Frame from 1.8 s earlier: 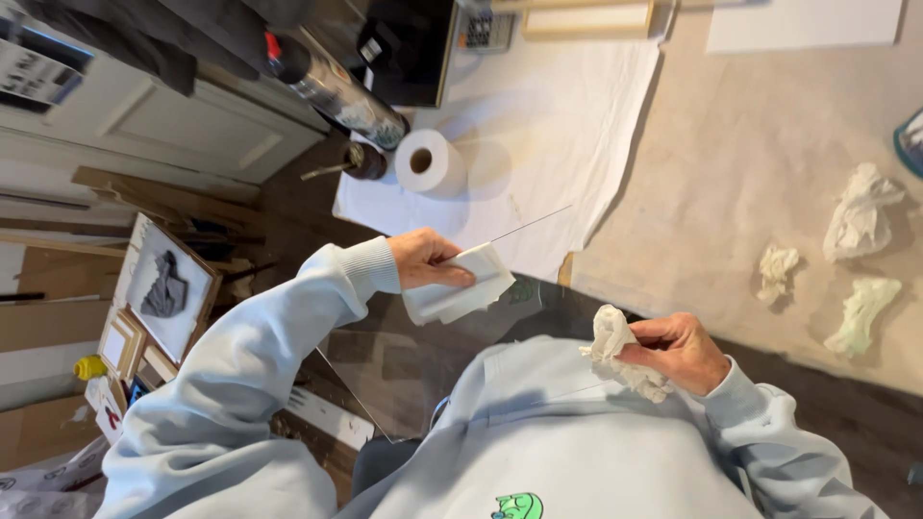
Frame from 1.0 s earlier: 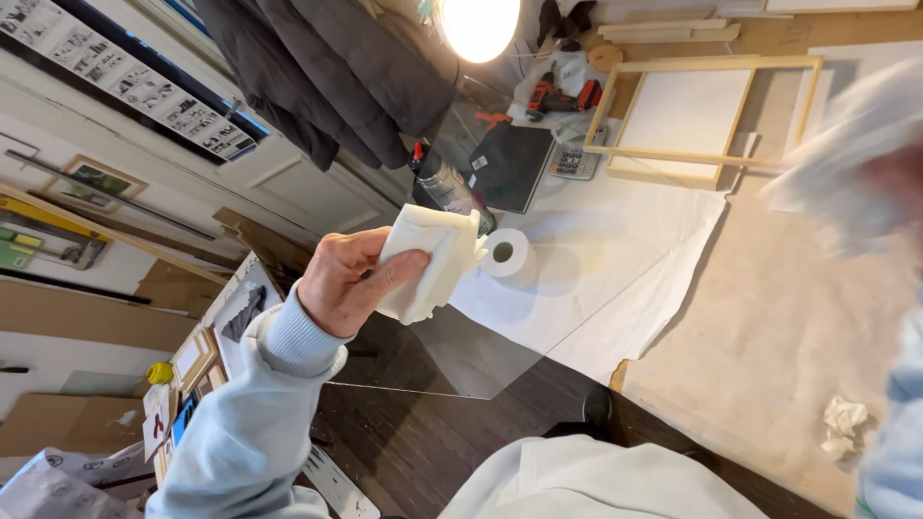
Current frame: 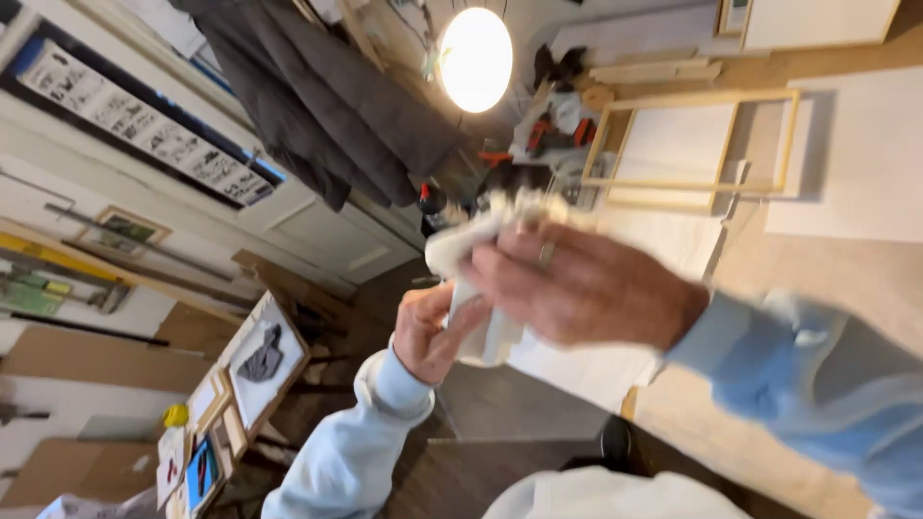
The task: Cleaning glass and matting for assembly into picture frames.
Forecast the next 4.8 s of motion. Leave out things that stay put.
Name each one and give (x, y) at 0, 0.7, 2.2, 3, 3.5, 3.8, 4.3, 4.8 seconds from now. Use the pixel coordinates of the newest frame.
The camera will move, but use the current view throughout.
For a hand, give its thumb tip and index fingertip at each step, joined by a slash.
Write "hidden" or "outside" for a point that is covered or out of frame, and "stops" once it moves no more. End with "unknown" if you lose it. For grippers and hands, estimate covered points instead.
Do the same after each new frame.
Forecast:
clear glass pane: (534, 303) (659, 367) (661, 382) (589, 343) (485, 246) (477, 229) (460, 197) (448, 135)
folded white paper towel: (487, 329) (525, 357) (548, 375) (537, 358) (408, 275) (410, 258) (356, 139) (314, 93)
crumpled white paper towel: (483, 234) (614, 243) (579, 268) outside (897, 230) (577, 58) (640, 443) (710, 279)
left hand: (483, 321)/(490, 309) (506, 355)/(526, 338) (529, 369)/(547, 364) (529, 357)/(524, 374) (380, 270)/(392, 268) (377, 253)/(393, 240) (306, 135)/(325, 113) (234, 66)/(236, 44)
right hand: (504, 239)/(466, 227) (655, 231)/(630, 193) (608, 260)/(586, 245) (724, 229)/(709, 209) outside (645, 67)/(631, 45) (663, 472)/(649, 461) (724, 307)/(737, 307)

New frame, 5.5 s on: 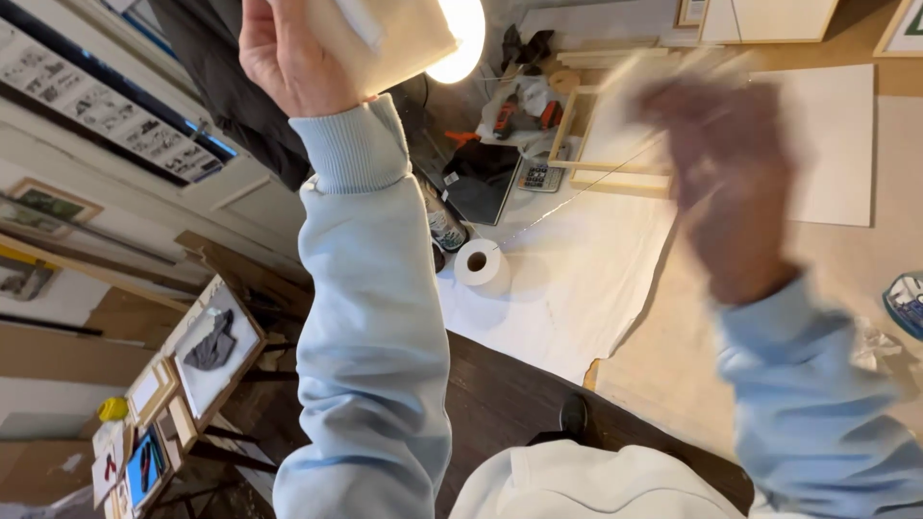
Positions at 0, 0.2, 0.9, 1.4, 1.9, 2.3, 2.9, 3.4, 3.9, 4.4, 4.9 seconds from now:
clear glass pane: (519, 94) (527, 111) (484, 161) (502, 235) (475, 228) (486, 202) (555, 251) (592, 277) (610, 275) (611, 286) (618, 287)
folded white paper towel: (382, 36) (398, 36) (454, 204) (467, 259) (444, 245) (461, 210) (560, 222) (603, 247) (622, 252) (626, 255) (635, 259)
crumpled white paper towel: (649, 94) (486, 271) (764, 387) (756, 385) (748, 383) stops
light wooden picture frame: (620, 133) (620, 133) (620, 133) (634, 3) (603, 21) (655, 9) (738, 251) (753, 259) (759, 247) (751, 255) (748, 257)
left hand: outside outside (445, 204)/(447, 216) (448, 248)/(450, 236) (440, 239)/(444, 234) (457, 209)/(451, 204) (561, 213)/(554, 223) (608, 236)/(601, 236) (624, 241)/(615, 252) (630, 243)/(619, 253) (638, 247)/(630, 259)
right hand: (648, 136)/(627, 119) (544, 281)/(520, 273) (747, 329)/(760, 313) (667, 103)/(674, 84) (669, 95)/(671, 97) (771, 134)/(775, 109) (793, 360)/(808, 346) (787, 351)/(803, 341) (782, 341)/(798, 330) (778, 341)/(795, 329) (773, 337)/(792, 326)

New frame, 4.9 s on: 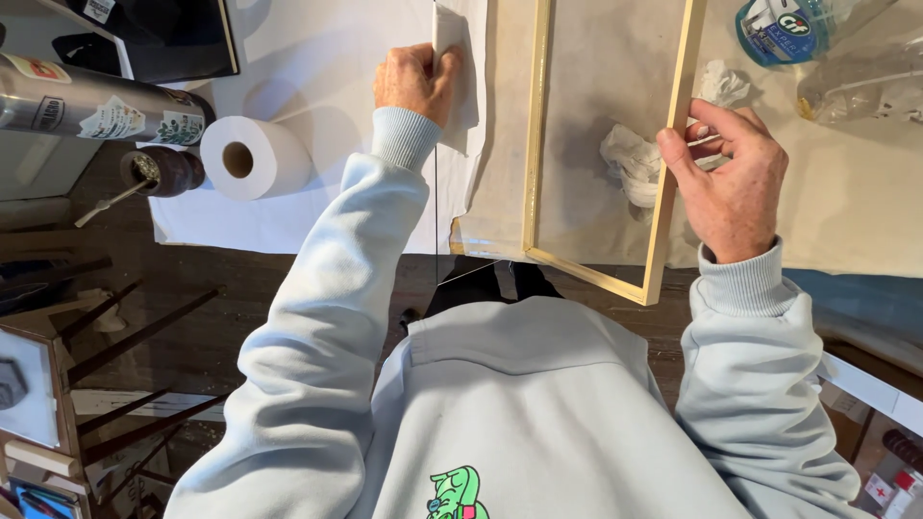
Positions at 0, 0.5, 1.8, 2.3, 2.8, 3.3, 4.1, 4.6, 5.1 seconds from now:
clear glass pane: (450, 137) (472, 128) (600, 117) (454, 110) (455, 122) (446, 224) stops
folded white paper towel: (453, 75) (484, 64) (549, 193) (431, 228) (439, 224) (384, 227) (369, 248) (353, 248) (404, 408)
light wooden picture frame: (606, 127) (561, 105) (598, 117) (455, 111) (457, 122) (450, 218) stops
white mat board: outside outside outside outside outside outside outside (466, 15) (288, 303)
left hand: (448, 53)/(447, 78) (475, 55)/(467, 85) (538, 161)/(544, 171) (418, 183)/(427, 185) (427, 189)/(426, 188) (370, 183)/(401, 189) (335, 210)/(389, 221) (357, 207)/(372, 166) (366, 360)/(375, 349)
right hand: (664, 138)/(685, 108) (583, 136)/(610, 76) (711, 172)/(741, 117) (578, 158)/(598, 113) (575, 163)/(583, 128) outside outside (650, 87)/(655, 48) (401, 400)/(387, 353)

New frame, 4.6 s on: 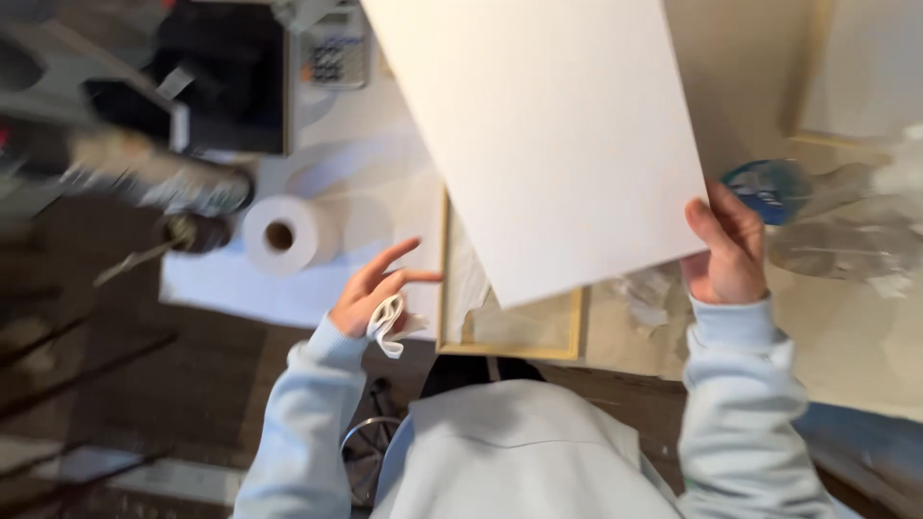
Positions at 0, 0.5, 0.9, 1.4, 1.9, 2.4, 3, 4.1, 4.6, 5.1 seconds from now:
folded white paper towel: (388, 324) (415, 501) outside outside outside outside outside outside outside (248, 430)
white mat board: (541, 130) (316, 371) (261, 461) (281, 451) outside outside outside outside (239, 504) outside
left hand: (398, 284)/(414, 244) (378, 445)/(386, 432) (380, 518)/(350, 502) (387, 469)/(385, 450) (388, 517)/(356, 500) (374, 518)/(342, 510) outside/(350, 509) outside (381, 500)/(353, 495) outside
right hand: (692, 208)/(694, 176) (462, 503)/(456, 450) outside outside outside outside outside outside outside (278, 437)/(245, 445)

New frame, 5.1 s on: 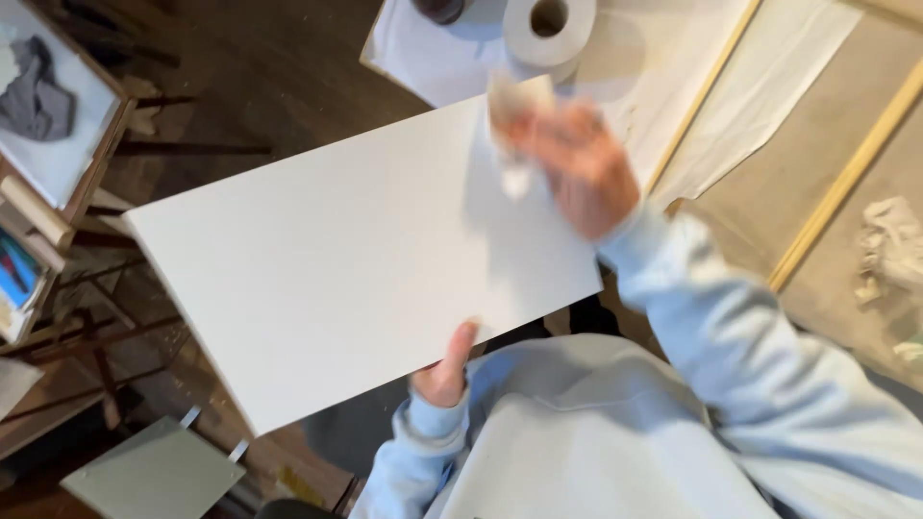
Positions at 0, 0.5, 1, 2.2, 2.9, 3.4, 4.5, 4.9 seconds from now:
folded white paper towel: (512, 133) (625, 275) (396, 303) (695, 143) (650, 286) (742, 357) (906, 354) (853, 450)
white mat board: (375, 248) (399, 233) (452, 250) (330, 290) (435, 335) (668, 220) (786, 177) (654, 197)
left hand: (471, 332)/(447, 308) (464, 319)/(423, 290) (542, 339)/(505, 313) (429, 337)/(412, 327) (407, 343)/(400, 308) (568, 273)/(567, 247) (649, 187)/(647, 151) (637, 203)/(675, 200)
right hand: (528, 160)/(507, 143) (625, 280)/(620, 256) (443, 281)/(416, 272) (726, 131)/(710, 103) (635, 282)/(631, 239) (731, 339)/(732, 329) (877, 347)/(904, 258) (826, 448)/(801, 382)

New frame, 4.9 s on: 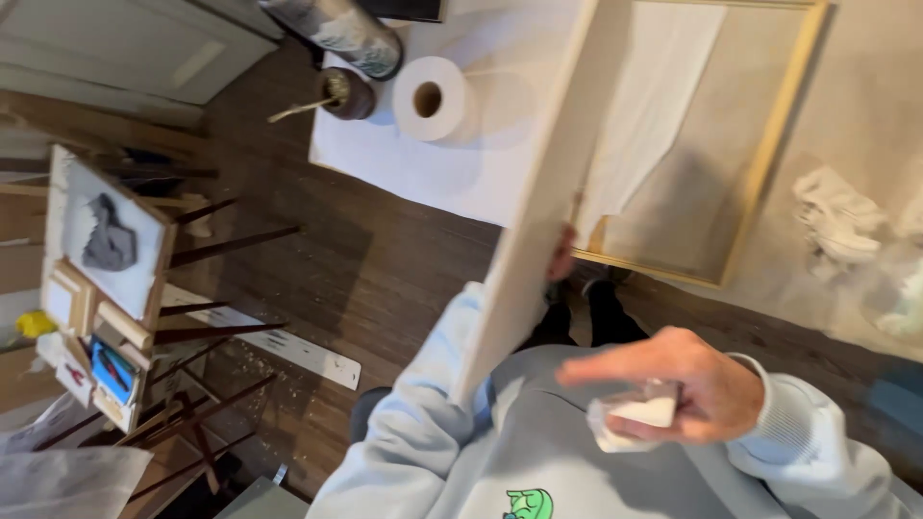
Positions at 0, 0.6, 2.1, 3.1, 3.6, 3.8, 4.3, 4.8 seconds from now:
folded white paper towel: (632, 418) (620, 410) (746, 261) (788, 264) (726, 271) (718, 275) (722, 259) (679, 203)
light wooden picture frame: (689, 141) (689, 141) (689, 141) (689, 141) (670, 133) (678, 133) (670, 113) (632, 129)
white mat board: (545, 195) (514, 202) (689, 110) (682, 103) (678, 128) (686, 125) (680, 106) (641, 123)
left hand: (528, 205)/(567, 193) (505, 238)/(544, 219) (622, 137)/(592, 99) (588, 165)/(578, 126) (583, 226)/(578, 194) (588, 225)/(584, 194) (588, 208)/(576, 171) (588, 156)/(555, 124)
right hand: (624, 418)/(578, 366) (608, 415)/(590, 404) (735, 248)/(749, 220) (765, 251)/(772, 233) (708, 255)/(738, 229) (710, 256)/(737, 231) (721, 242)/(744, 216) (689, 190)/(725, 160)

